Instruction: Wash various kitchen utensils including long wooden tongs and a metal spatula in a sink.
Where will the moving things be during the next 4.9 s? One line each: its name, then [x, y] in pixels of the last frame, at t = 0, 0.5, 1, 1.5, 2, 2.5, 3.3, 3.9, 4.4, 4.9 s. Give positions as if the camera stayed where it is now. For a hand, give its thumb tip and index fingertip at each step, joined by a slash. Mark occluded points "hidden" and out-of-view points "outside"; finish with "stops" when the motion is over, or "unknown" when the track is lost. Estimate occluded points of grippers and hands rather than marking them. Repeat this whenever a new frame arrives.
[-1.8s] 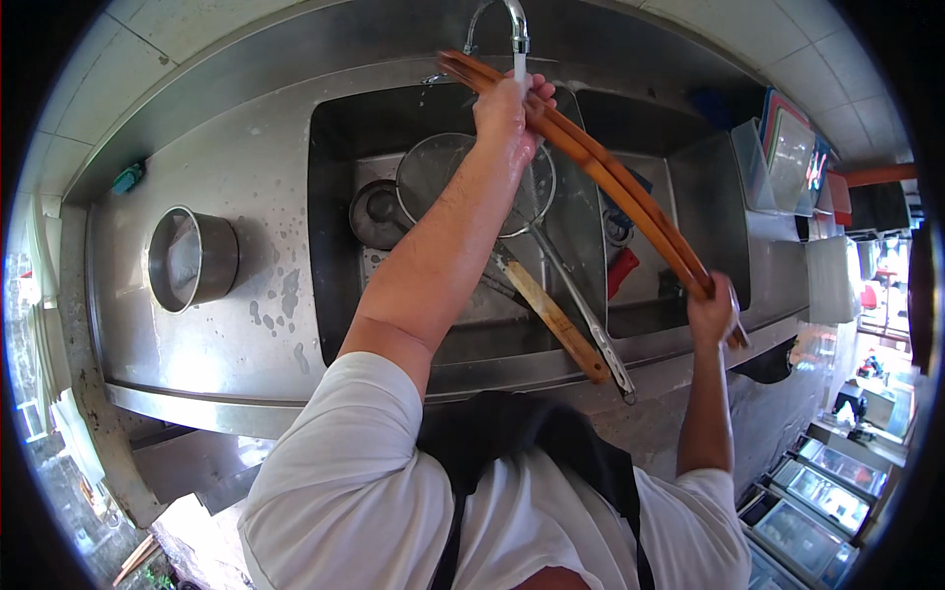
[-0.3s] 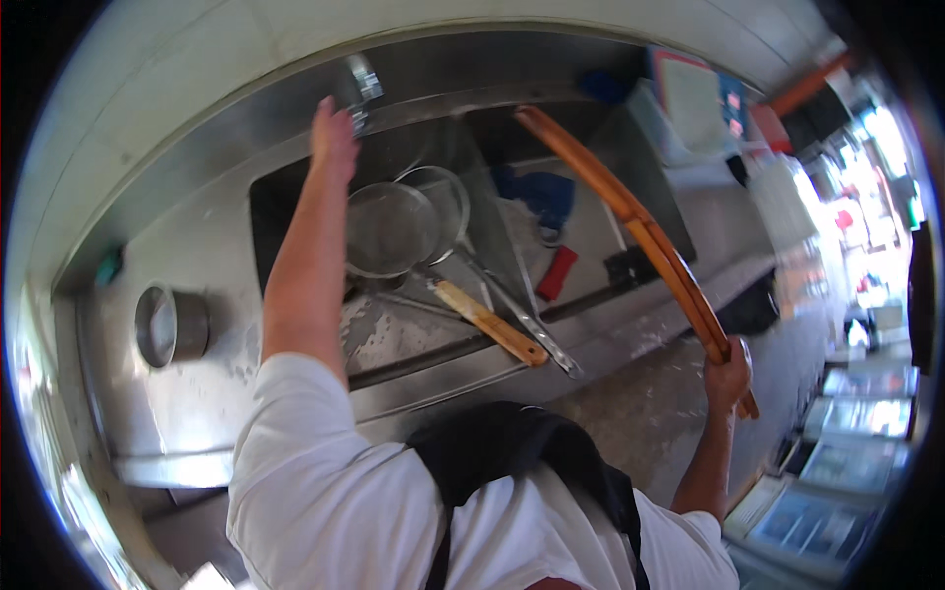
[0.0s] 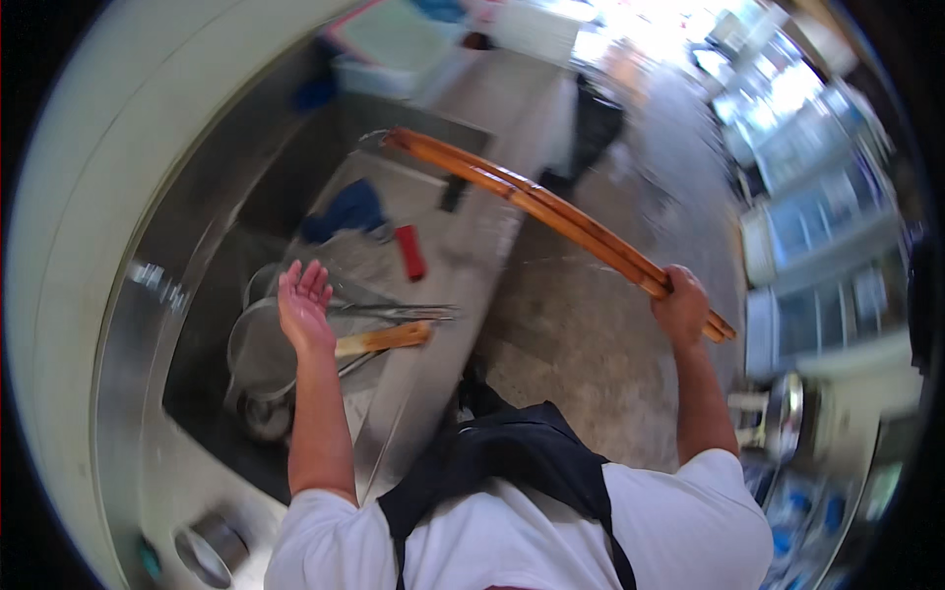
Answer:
long wooden tongs: [564, 218] [702, 499] [711, 546] [770, 498] [798, 449] [798, 436] [807, 436] hidden hidden hidden
left hand: [281, 278]/[299, 263] [607, 354]/[603, 356] [577, 406]/[566, 409] [699, 368]/[697, 367] [696, 380]/[693, 386] [749, 381]/[743, 377] [679, 460]/[670, 467] [615, 517]/[618, 521] [526, 535]/[520, 527] [391, 463]/[376, 440]
right hand: [666, 289]/[667, 274] [640, 548]/[644, 545] [653, 580]/[654, 580] [722, 530]/[722, 535] [766, 461]/[763, 467] [773, 450]/[771, 456] [761, 402]/[761, 399] [701, 372]/[699, 372] [545, 393]/[535, 381] [384, 378]/[377, 366]

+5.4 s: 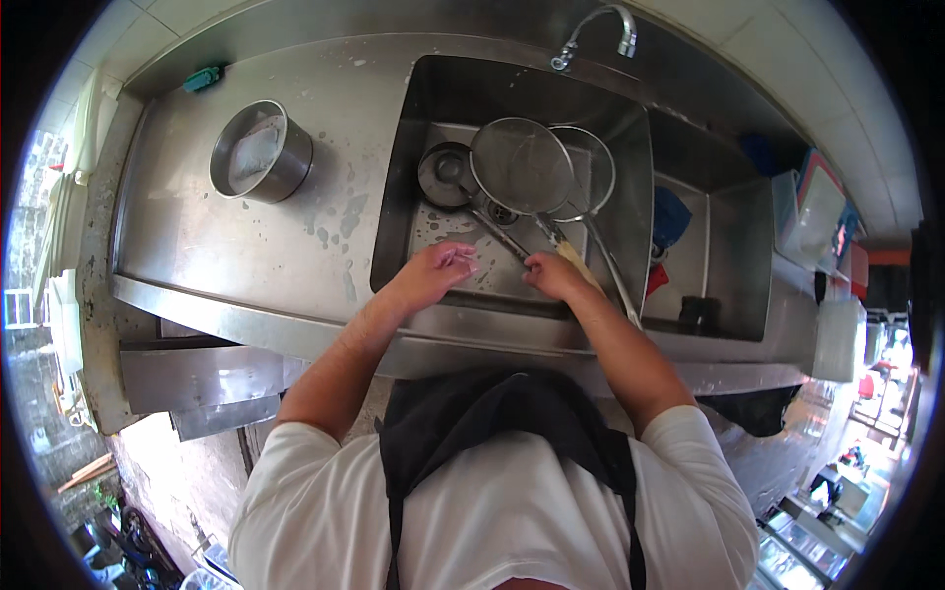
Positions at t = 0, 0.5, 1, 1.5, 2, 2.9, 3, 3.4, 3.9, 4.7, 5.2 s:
long metal spatula: [492, 229] [492, 231] [488, 224] [520, 252] [641, 267] [598, 120] [565, 91] [490, 34] [605, 131] [547, 62] [637, 167]
left hand: [473, 265]/[473, 250] [452, 293]/[453, 265] [464, 289]/[465, 262] [482, 286]/[486, 258] [580, 114]/[591, 89] [588, 130]/[585, 129] [604, 106]/[610, 118] [532, 23]/[546, 40] [583, 76]/[597, 96] [593, 73]/[598, 85] [572, 114]/[596, 121]
right hand: [526, 277]/[530, 262] [525, 273]/[533, 260] [515, 260]/[526, 253] [569, 299]/[573, 291] [671, 355]/[681, 346] [637, 193]/[654, 197] [607, 153]/[619, 149] [586, 111]/[594, 103] [615, 161]/[626, 171] [587, 95]/[594, 91] [665, 228]/[673, 221]

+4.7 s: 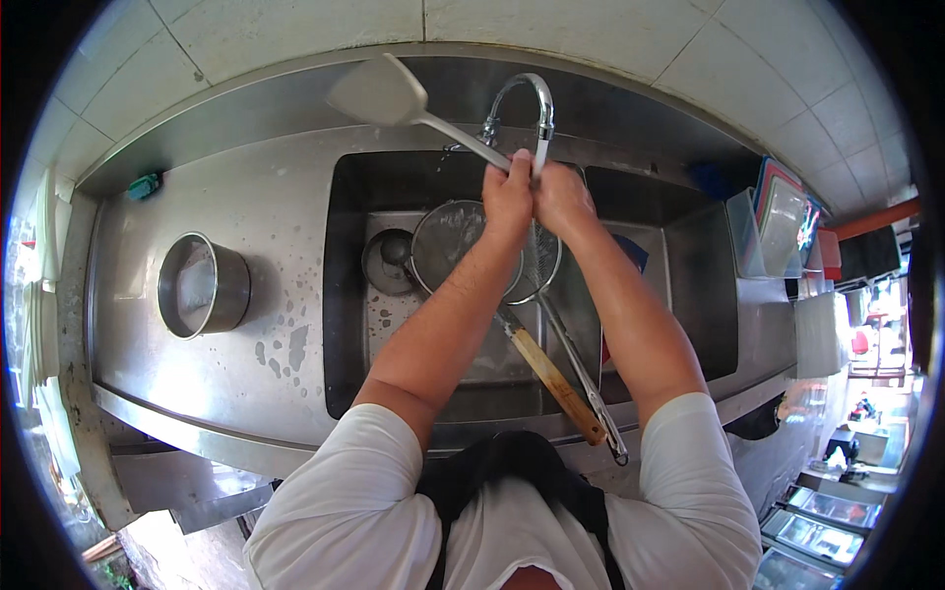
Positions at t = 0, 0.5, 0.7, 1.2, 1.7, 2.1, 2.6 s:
long metal spatula: [472, 145] [580, 245] [562, 256] [593, 275] [471, 154] [440, 133] [619, 274]
left hand: [522, 151]/[529, 162] [506, 196]/[534, 197] [495, 194]/[543, 201] [530, 176]/[511, 167] [505, 146]/[523, 164] [484, 123]/[490, 143] [438, 130]/[457, 146]
right hand: [517, 179]/[526, 170] [617, 305]/[625, 294] [608, 337]/[612, 330] [638, 323]/[645, 312] [515, 207]/[524, 190] [488, 200]/[497, 181] [643, 330]/[661, 338]

